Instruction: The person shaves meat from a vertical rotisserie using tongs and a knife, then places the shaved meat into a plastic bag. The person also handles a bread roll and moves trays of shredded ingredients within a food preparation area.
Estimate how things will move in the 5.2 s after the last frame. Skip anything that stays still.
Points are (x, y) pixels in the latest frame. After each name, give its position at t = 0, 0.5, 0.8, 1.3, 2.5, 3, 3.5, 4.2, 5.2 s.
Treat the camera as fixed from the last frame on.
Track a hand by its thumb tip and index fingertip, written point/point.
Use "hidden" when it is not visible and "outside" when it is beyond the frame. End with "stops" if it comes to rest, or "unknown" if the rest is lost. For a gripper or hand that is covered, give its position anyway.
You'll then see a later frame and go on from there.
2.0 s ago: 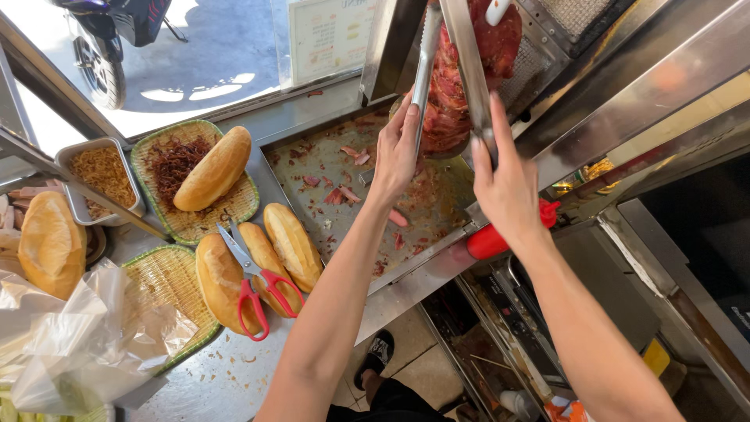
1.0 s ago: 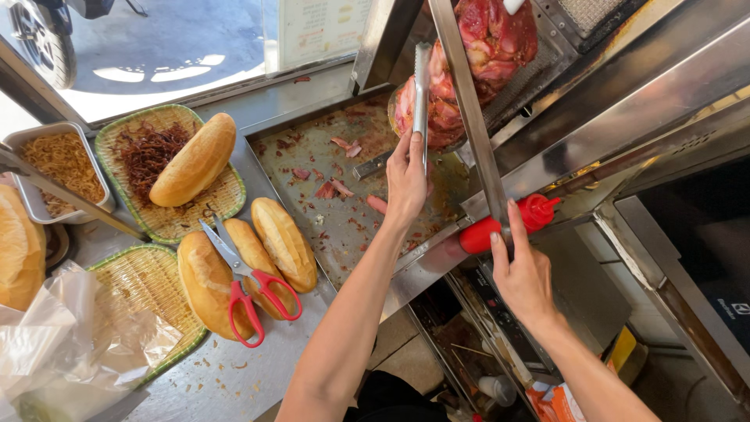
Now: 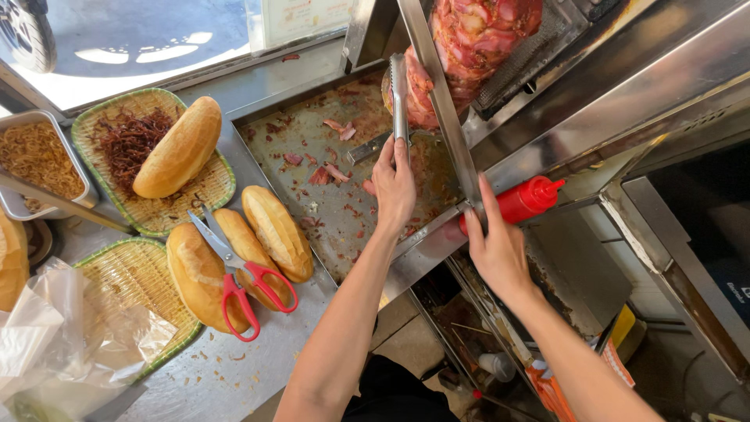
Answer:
long carving knife: (445, 111) (433, 127) (437, 92) (418, 67) (427, 146) (433, 156) (452, 191) (455, 204) (472, 225)
metal tongs: (398, 111) (403, 121) (388, 129) (387, 127) (379, 145) (374, 152) (375, 147) (373, 135) (384, 151)
left hand: (399, 140)/(400, 132) (401, 145)/(406, 138) (392, 156)/(393, 155) (389, 155)/(384, 146) (380, 168)/(378, 159) (377, 175)/(384, 173) (374, 165)/(385, 165) (374, 163)/(372, 153) (385, 176)/(391, 172)
right hand: (468, 216)/(486, 173) (460, 227)/(478, 182) (469, 197)/(483, 160) (445, 174)/(459, 133) (471, 269)/(485, 224) (480, 260)/(490, 212) (504, 307)/(514, 253) (512, 328)/(521, 274) (523, 332)/(530, 275)

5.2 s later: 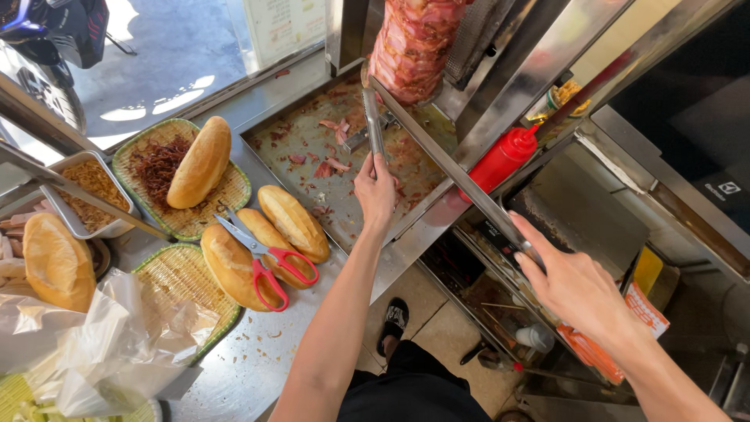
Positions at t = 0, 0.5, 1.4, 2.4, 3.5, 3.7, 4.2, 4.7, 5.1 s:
long carving knife: (457, 173) (458, 179) (353, 191) (371, 205) stops
metal tongs: (374, 131) (367, 139) (327, 206) (345, 218) (345, 218) (345, 218) (340, 204) (504, 238) (550, 293)
orange and white paper sleeve: (639, 316) (639, 316) (639, 316) (633, 325) (453, 365) outside outside (480, 341) (500, 262)
left hand: (378, 152)/(384, 150) (367, 166)/(375, 166) (340, 221)/(327, 221) (595, 322)/(594, 296) (418, 326)/(414, 332) (359, 414)/(367, 403) outside (451, 335)/(443, 321) (496, 254)/(499, 242)
right hand: (519, 259)/(518, 208) (519, 263)/(515, 215) (400, 273)/(402, 240) (605, 351)/(615, 364) (447, 334)/(447, 323) (385, 391)/(374, 386) (351, 230)/(369, 199) (512, 294)/(505, 270) (553, 332)/(543, 327)

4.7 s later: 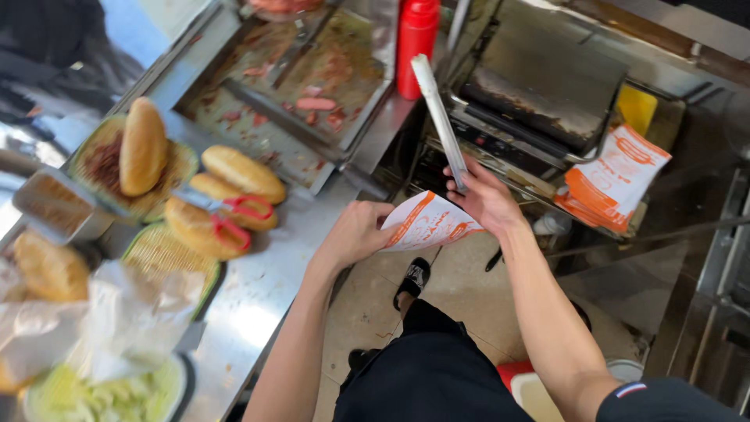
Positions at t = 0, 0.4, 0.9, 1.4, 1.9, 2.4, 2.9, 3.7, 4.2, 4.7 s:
metal tongs: (442, 123) (523, 164) (519, 150) (517, 109) (538, 253) (506, 176) (317, 209) (300, 164) (262, 185) (262, 185)
orange and white paper sleeve: (428, 223) (480, 142) (490, 89) (515, 55) (470, 129) (350, 154) (107, 206) (190, 185) (183, 198) (183, 198)
toasted flattened bread roll: hidden hidden (513, 104) (516, 94) (517, 209) (470, 141) (268, 199) (254, 203) (251, 194) hidden
clear plastic bag: (138, 316) (138, 316) (138, 316) (138, 316) (138, 316) (138, 316) (138, 316) (138, 316) (133, 303) (92, 371)
sandwich press lid: (541, 82) (541, 82) (542, 86) (532, 95) (522, 103) (508, 95) stops
left hand: (400, 227)/(393, 218) (460, 148)/(461, 136) (465, 93)/(458, 83) (491, 55)/(487, 44) (449, 132)/(443, 125) (438, 127)/(437, 121) (164, 198)/(164, 223) (233, 198)/(224, 206) (87, 309)/(79, 313) outside/(18, 332)
right hand: (465, 175)/(455, 155) (532, 203)/(523, 202) (512, 178)/(507, 178) (506, 134)/(509, 133) (547, 280)/(541, 270) (532, 217)/(523, 200) (385, 203)/(366, 189) (343, 148)/(331, 147) (307, 170)/(302, 147) (63, 358)/(27, 328)

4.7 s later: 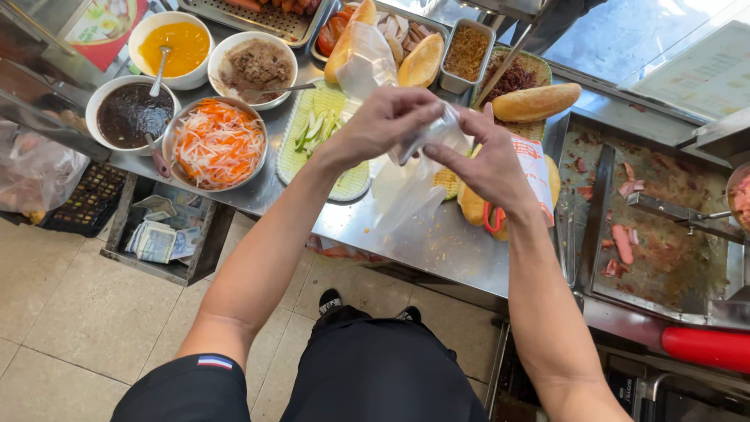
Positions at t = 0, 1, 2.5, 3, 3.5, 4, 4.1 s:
orange and white paper sleeve: (531, 173) (531, 173) (525, 175) (516, 176) (562, 191) (431, 220) (437, 207)
toasted flattened bread roll: hidden hidden (521, 209) (514, 210) (546, 207) (436, 259) (429, 232)
clear plastic bag: (416, 170) (540, 246) (434, 187) (441, 179) (427, 179) (421, 187) (428, 184)
left hand: (426, 100)/(436, 106) (493, 213)/(497, 223) (392, 151)/(376, 151) (415, 135)/(401, 132) (391, 138)/(383, 138) (387, 140)/(386, 142) (394, 153)/(394, 154)
right hand: (433, 151)/(446, 114) (546, 199)/(544, 194) (532, 181)/(539, 168) (535, 202)/(541, 220) (571, 216)/(557, 205) (458, 248)/(441, 243) (452, 231)/(438, 227)

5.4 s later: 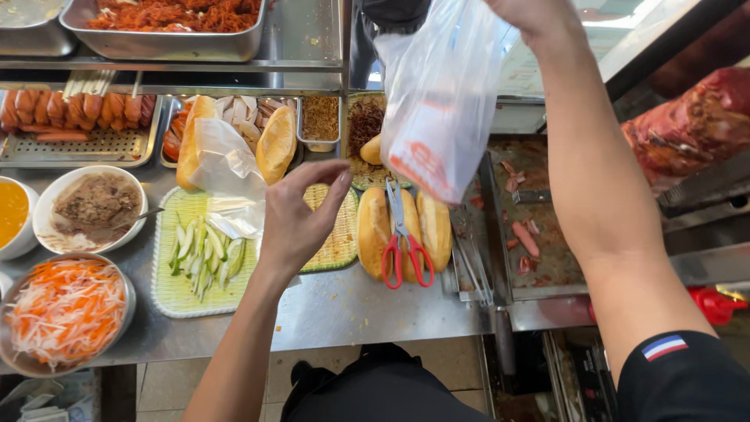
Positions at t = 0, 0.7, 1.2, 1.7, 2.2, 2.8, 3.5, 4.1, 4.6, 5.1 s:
long carving knife: (495, 252) (495, 252) (495, 252) (497, 227) (503, 266) (562, 196) (669, 209) (707, 166) (709, 165) (715, 167)
metal tongs: (471, 264) (471, 264) (471, 264) (471, 264) (469, 248) (509, 200) (610, 146) (646, 121) (616, 135) (613, 152)
stack of meat on a vertical spit: (691, 127) (691, 127) (691, 127) (691, 127) (691, 127) (691, 127) (691, 127) (723, 137) (703, 138) (680, 142)
left hand: (342, 172)/(342, 158) (319, 217)/(321, 212) (389, 224)/(382, 223) (432, 259)/(434, 252) (488, 276)/(460, 267) (510, 233)/(508, 232) (592, 170)/(587, 172) (619, 155)/(610, 136) (594, 168)/(587, 164) (587, 182)/(585, 181)

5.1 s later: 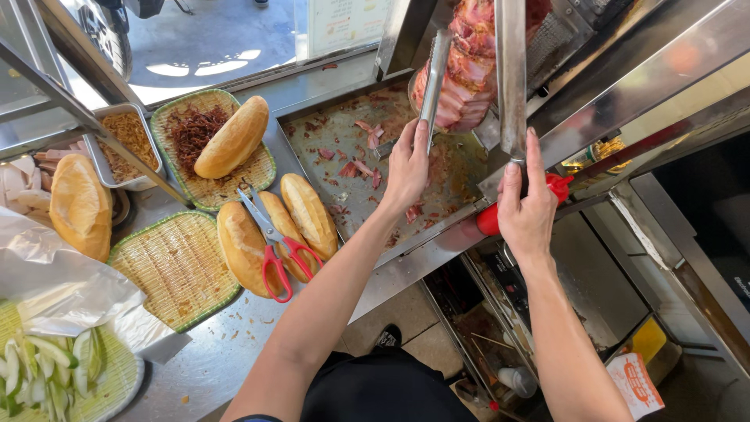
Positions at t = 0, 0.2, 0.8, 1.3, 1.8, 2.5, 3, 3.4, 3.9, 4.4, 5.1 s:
long carving knife: (511, 76) (508, 76) (511, 67) (488, 57) (473, 46) (452, 102) (485, 113) (458, 69) (449, 69) (439, 82) (431, 93)
metal tongs: (432, 88) (431, 79) (445, 47) (444, 54) (443, 63) (435, 74) (432, 73) (431, 76) (419, 88) (421, 106) (411, 127)
left hand: (420, 127)/(424, 124) (420, 109)/(423, 110) (433, 81)/(429, 66) (435, 77)/(432, 68) (432, 83)/(437, 80) (425, 104)/(427, 100) (422, 102)/(419, 95) (423, 104)/(427, 101) (417, 125)/(418, 120) (417, 135)/(418, 130) (408, 155)/(407, 149)
right hand: (509, 165)/(533, 128) (507, 166)/(532, 129) (503, 152)/(529, 113) (488, 130)/(512, 94) (479, 109)/(504, 72) (472, 198)/(491, 160) (514, 238)/(530, 208) (474, 138)/(490, 102) (463, 113)/(480, 78) (458, 155)/(472, 121) (453, 168)/(466, 135)

